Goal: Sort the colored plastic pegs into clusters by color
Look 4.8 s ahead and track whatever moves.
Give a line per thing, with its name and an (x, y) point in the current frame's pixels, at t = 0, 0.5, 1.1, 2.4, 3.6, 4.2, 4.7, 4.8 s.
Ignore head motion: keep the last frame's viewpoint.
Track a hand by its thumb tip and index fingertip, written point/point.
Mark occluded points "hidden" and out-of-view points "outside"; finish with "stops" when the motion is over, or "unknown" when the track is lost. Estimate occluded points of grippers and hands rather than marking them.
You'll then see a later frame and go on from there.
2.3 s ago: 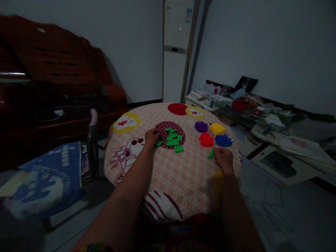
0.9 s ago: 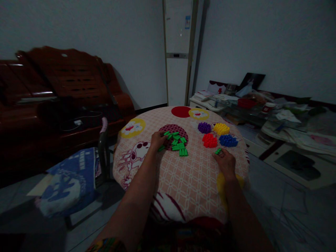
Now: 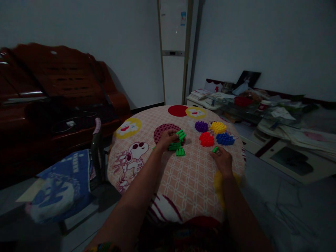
green plastic peg: (181, 134) (208, 151) stops
green plastic peg: hidden (172, 134) (172, 134) (171, 133) (205, 151) stops
left hand: (180, 135)/(179, 134) (209, 155)/(205, 153) (209, 156)/(212, 149) (170, 135)/(171, 131) (204, 157)/(205, 153) (205, 156)/(207, 151) (198, 147)/(202, 142) (188, 139)/(191, 134)

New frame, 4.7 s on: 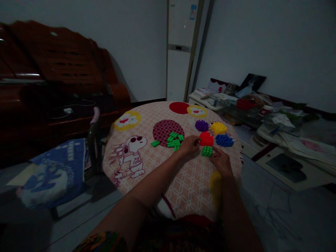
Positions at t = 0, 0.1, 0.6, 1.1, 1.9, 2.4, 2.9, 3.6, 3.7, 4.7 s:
left hand: (197, 146)/(201, 141) (188, 138)/(191, 133) (181, 134)/(182, 130) (211, 154)/(211, 150) (196, 149)/(200, 144) (200, 156)/(206, 151) (194, 145)/(199, 140) (190, 141)/(192, 137) (200, 155)/(203, 151) (202, 157)/(204, 153)

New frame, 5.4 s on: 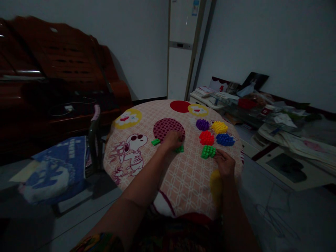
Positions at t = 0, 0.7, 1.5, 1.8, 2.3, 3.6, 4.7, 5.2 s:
left hand: (181, 142)/(183, 137) (203, 148)/(203, 143) (196, 137)/(193, 144) (196, 139)/(193, 146) (197, 140)/(194, 146) (202, 147)/(202, 146) (200, 144)/(199, 143) (205, 159)/(201, 156)
right hand: (216, 156)/(215, 150) (210, 153)/(210, 145) (226, 155)/(228, 153) (221, 153)/(222, 154) (215, 157)/(216, 152) (218, 155)/(219, 146) (214, 159)/(217, 159) (213, 158)/(215, 157)

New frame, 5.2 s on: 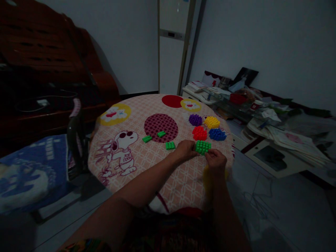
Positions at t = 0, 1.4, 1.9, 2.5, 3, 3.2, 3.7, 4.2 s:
pair of green pegs: (170, 146) (170, 146) (172, 146) (201, 153) (213, 154) (211, 157) (210, 154) (209, 155)
left hand: (198, 154)/(194, 152) (163, 135)/(163, 132) (174, 149)/(171, 147) (200, 153)/(200, 148) (197, 147)/(197, 145) (197, 147)/(197, 145) (195, 145)/(195, 144) (168, 132)/(169, 133)
right hand: (206, 153)/(207, 153) (211, 152)/(211, 153) (210, 152)/(209, 152) (204, 153)/(206, 153) (213, 158)/(216, 159) (211, 162)/(213, 164) (210, 159)/(212, 164) (214, 161)/(211, 158)

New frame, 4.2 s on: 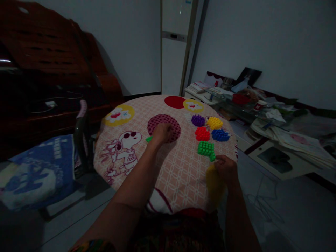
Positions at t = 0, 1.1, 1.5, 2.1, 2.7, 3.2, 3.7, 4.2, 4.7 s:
green plastic peg: (149, 139) (149, 139) (149, 139) (149, 139) (149, 139) (163, 141) (181, 144) (199, 147) (203, 151)
green plastic peg: hidden (192, 136) (207, 153) stops
left hand: (171, 132)/(172, 133) (190, 143)/(193, 137) (204, 159)/(205, 156) (205, 158)/(208, 158) (205, 155)/(208, 153) (158, 137)/(155, 134) (164, 143)/(166, 142) (197, 150)/(199, 146) (201, 156)/(202, 152)

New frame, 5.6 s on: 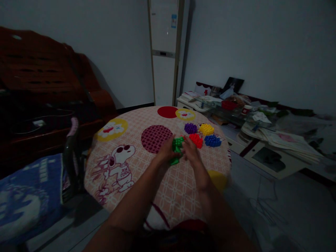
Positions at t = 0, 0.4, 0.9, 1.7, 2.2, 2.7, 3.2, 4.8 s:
red peg cluster: (196, 141) (196, 141) (159, 136) (159, 132) (151, 135) (137, 141) (147, 132) (147, 132)
blue peg cluster: (213, 141) (212, 141) (166, 130) (153, 126) (144, 125) (143, 117) stops
yellow peg cluster: (207, 130) (207, 130) (207, 130) (179, 130) (164, 138) (167, 140) (165, 141) (157, 140)
purple peg cluster: (191, 129) (191, 129) (191, 129) (172, 133) (159, 139) (160, 131) (153, 138) (149, 142)
left hand: (180, 155)/(176, 137) (151, 140)/(149, 132) (154, 131)/(153, 127) (169, 147)/(172, 143) (141, 134)/(139, 129) (162, 142)/(162, 135) (145, 135)/(143, 132) unknown
right hand: (181, 142)/(180, 136) (223, 134)/(222, 134) (163, 132)/(164, 125) (174, 127)/(175, 126) (166, 127)/(162, 122) (173, 127)/(172, 125) (188, 130)/(190, 128) (166, 138)/(163, 134)

